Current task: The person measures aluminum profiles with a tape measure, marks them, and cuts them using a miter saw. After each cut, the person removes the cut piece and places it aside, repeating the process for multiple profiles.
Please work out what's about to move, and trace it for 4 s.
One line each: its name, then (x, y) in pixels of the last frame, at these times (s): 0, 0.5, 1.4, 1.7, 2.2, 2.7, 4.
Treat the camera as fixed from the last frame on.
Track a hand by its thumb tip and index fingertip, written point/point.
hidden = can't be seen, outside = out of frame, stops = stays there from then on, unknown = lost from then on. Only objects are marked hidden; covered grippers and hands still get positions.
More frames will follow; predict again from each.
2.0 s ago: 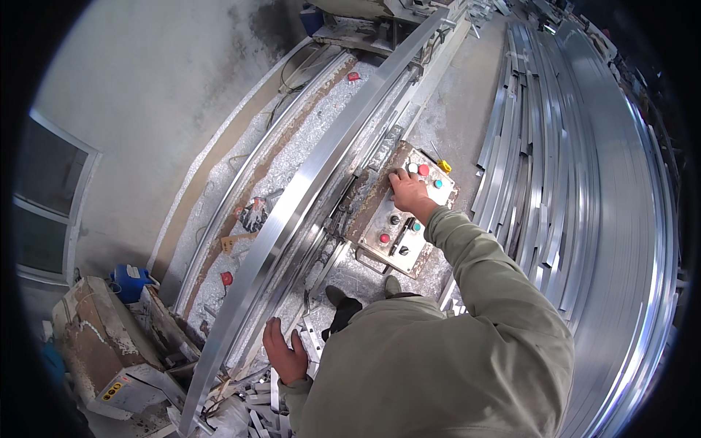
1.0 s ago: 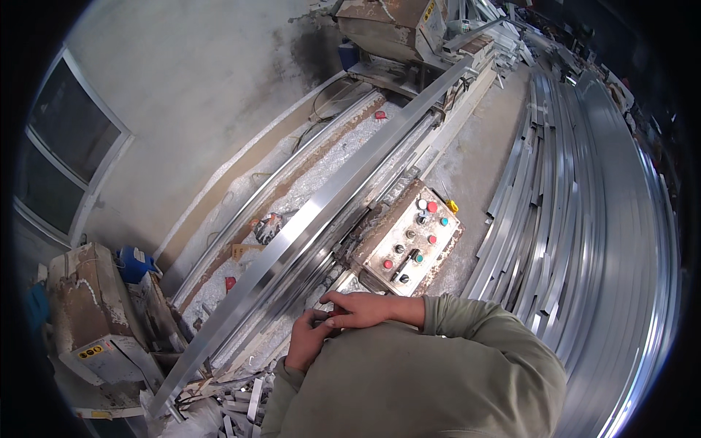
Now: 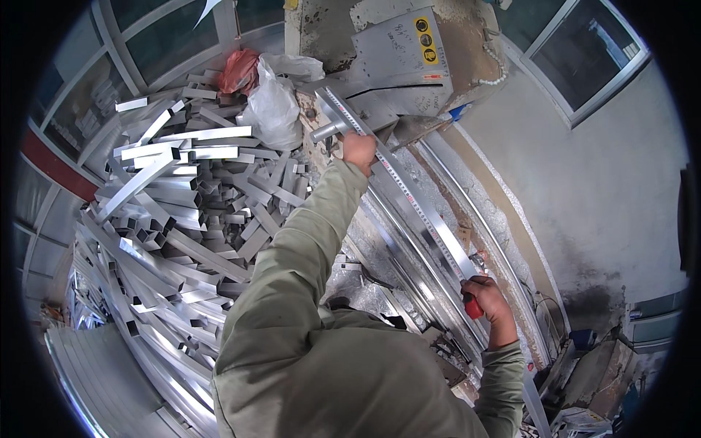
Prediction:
red tape measure: (473, 303) (468, 288) (517, 415) outside outside outside outside
left hand: (372, 135)/(369, 128) (365, 135)/(362, 129) (339, 278)/(340, 276) (385, 332)/(384, 325) outside/(445, 433) outside (467, 437)/(463, 432)
right hand: (464, 283)/(463, 290) (459, 267)/(459, 276) (514, 404)/(512, 411) outside outside outside outside

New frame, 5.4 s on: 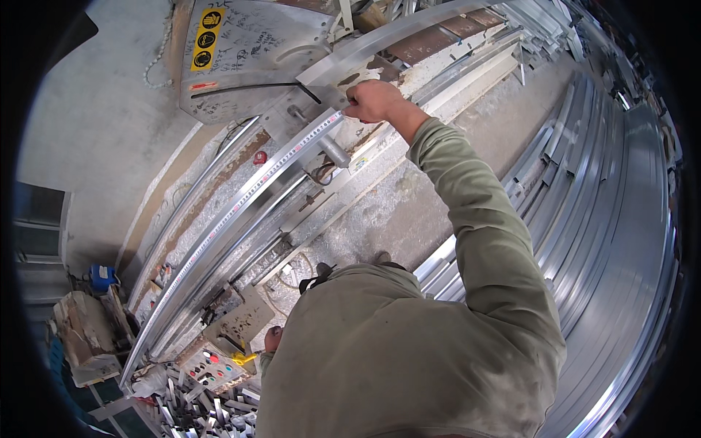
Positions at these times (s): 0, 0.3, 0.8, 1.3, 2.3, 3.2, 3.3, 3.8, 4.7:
red tape measure: (363, 109) (361, 112) (363, 114) (364, 115) (381, 104) (421, 106) (424, 109) (430, 117) (424, 116)
long aluminum profile: (203, 241) (203, 241) (203, 241) (203, 241) (209, 239) (217, 242) (217, 244) (220, 247) (222, 251)
left hand: (284, 325)/(279, 325) (282, 327)/(278, 326) (275, 326)/(270, 325) (242, 261)/(250, 256) (225, 215)/(232, 211) (194, 261)/(206, 251) (193, 263)/(205, 254) (195, 269)/(207, 259) (194, 275)/(206, 260)
right hand: (346, 113)/(360, 105) (344, 113)/(356, 106) (344, 114)/(353, 105) (344, 114)/(354, 105) (357, 106)/(366, 99) (387, 104)/(401, 96) (389, 105)/(404, 96) (394, 110)/(406, 100) (398, 114)/(420, 106)

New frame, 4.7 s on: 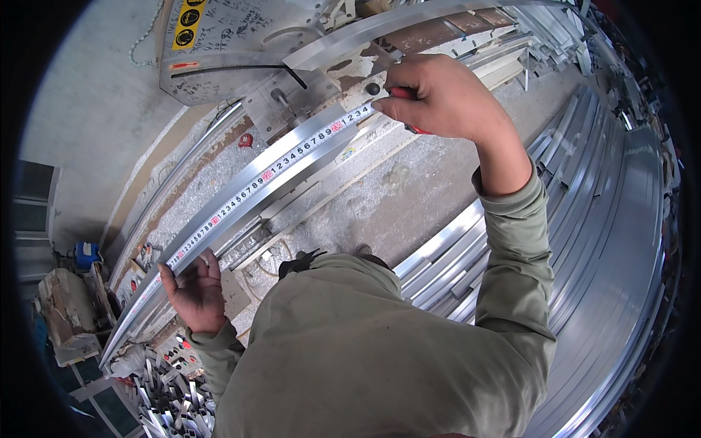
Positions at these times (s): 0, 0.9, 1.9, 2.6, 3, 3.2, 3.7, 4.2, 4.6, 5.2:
red tape measure: (412, 112) (401, 104) (297, 189) (215, 316) (206, 339) (202, 346) (176, 341) stops
long aluminum profile: (199, 235) (196, 240) (191, 215) (193, 222) (193, 222) (193, 222) (193, 222) (193, 222) (157, 253) (152, 336)
left hand: (160, 266)/(173, 250) (159, 263)/(171, 248) (137, 281)/(142, 263) (140, 361)/(141, 354) (177, 371)/(180, 360) (193, 386)/(200, 379) (212, 408)/(218, 401) (204, 427)/(208, 424) (157, 409)/(154, 408) (131, 394)/(119, 387)
right hand: (382, 107)/(409, 99) (378, 102)/(397, 91) (258, 201)/(274, 187) (197, 323)/(212, 315) (198, 344)/(211, 339) (197, 350)/(207, 346) (174, 343)/(173, 332) (162, 330)/(159, 316) (126, 303)/(126, 302) (126, 353)/(129, 348)

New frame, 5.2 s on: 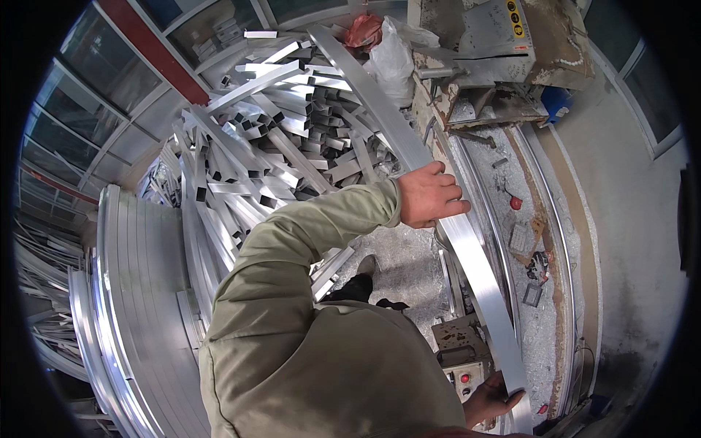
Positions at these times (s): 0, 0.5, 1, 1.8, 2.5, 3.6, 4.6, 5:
long aluminum profile: (466, 241) (410, 264) (425, 222) (470, 173) (475, 168) (538, 220) stops
left hand: (431, 220)/(464, 204) (332, 201)/(346, 172) (354, 204)/(366, 176) (405, 157)/(409, 147) (442, 201)/(455, 183) outside outside (420, 431)/(425, 430)
right hand: (523, 390)/(521, 373) (497, 292)/(485, 282) (487, 234)/(480, 232) (439, 348)/(436, 353) (396, 372)/(397, 373) outside outside (393, 437)/(391, 432)

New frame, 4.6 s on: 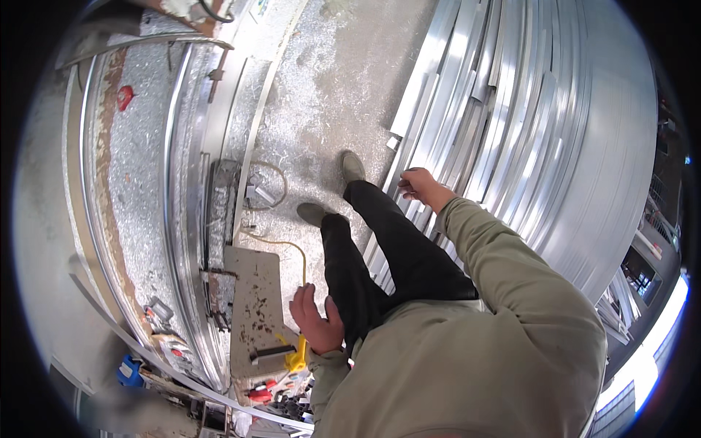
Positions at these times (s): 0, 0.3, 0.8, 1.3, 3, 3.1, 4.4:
long aluminum profile: (425, 66) (425, 66) (416, 54) outside (663, 278) (664, 282) (607, 231)
left hand: (327, 299)/(312, 286) (335, 268)/(328, 254) (332, 257)/(327, 246) (322, 255)/(312, 243) (529, 175)/(509, 170) (535, 168)/(517, 163) (308, 225)/(297, 209)
right hand: (402, 174)/(399, 174) (397, 140)/(395, 143) (395, 125)/(391, 129) (386, 94)/(383, 101) (427, 347)/(439, 346) (428, 345)/(440, 345) (464, 249)/(467, 248)

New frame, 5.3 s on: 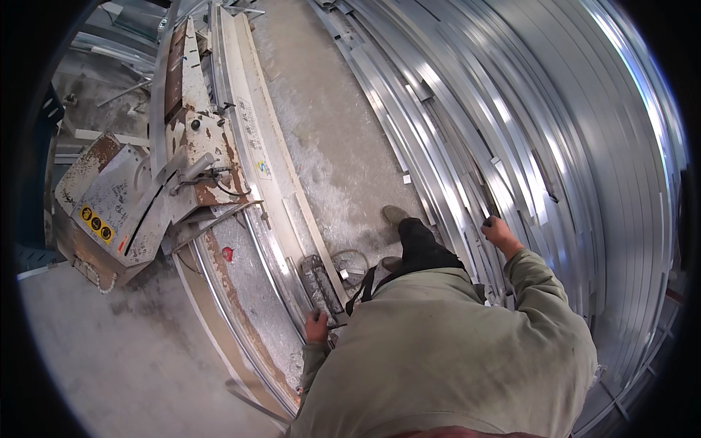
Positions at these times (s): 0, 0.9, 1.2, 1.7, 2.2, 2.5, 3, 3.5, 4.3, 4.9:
long aluminum profile: (438, 137) (423, 132) (400, 121) hidden hidden hidden hidden hidden hidden hidden
long aluminum profile: (160, 77) (160, 77) (160, 77) (160, 77) (166, 82) (169, 74) (145, 172) (170, 301) (243, 319) (249, 372)
left hand: (324, 311)/(318, 308) (332, 332)/(327, 329) (323, 334)/(319, 331) (322, 330)/(314, 329) (353, 326)/(349, 330) (372, 327)/(367, 330) (349, 338)/(343, 340) (388, 357)/(381, 359) (403, 362)/(399, 368) (444, 345)/(448, 349)
right hand: (482, 228)/(485, 226) (473, 228)/(475, 227) (457, 219)/(460, 217) (264, 195)/(269, 190) (161, 148)/(173, 143) (162, 151)/(168, 150) (153, 286)/(159, 282) (251, 427)/(256, 415) (211, 317)/(212, 318) (238, 366)/(249, 368)

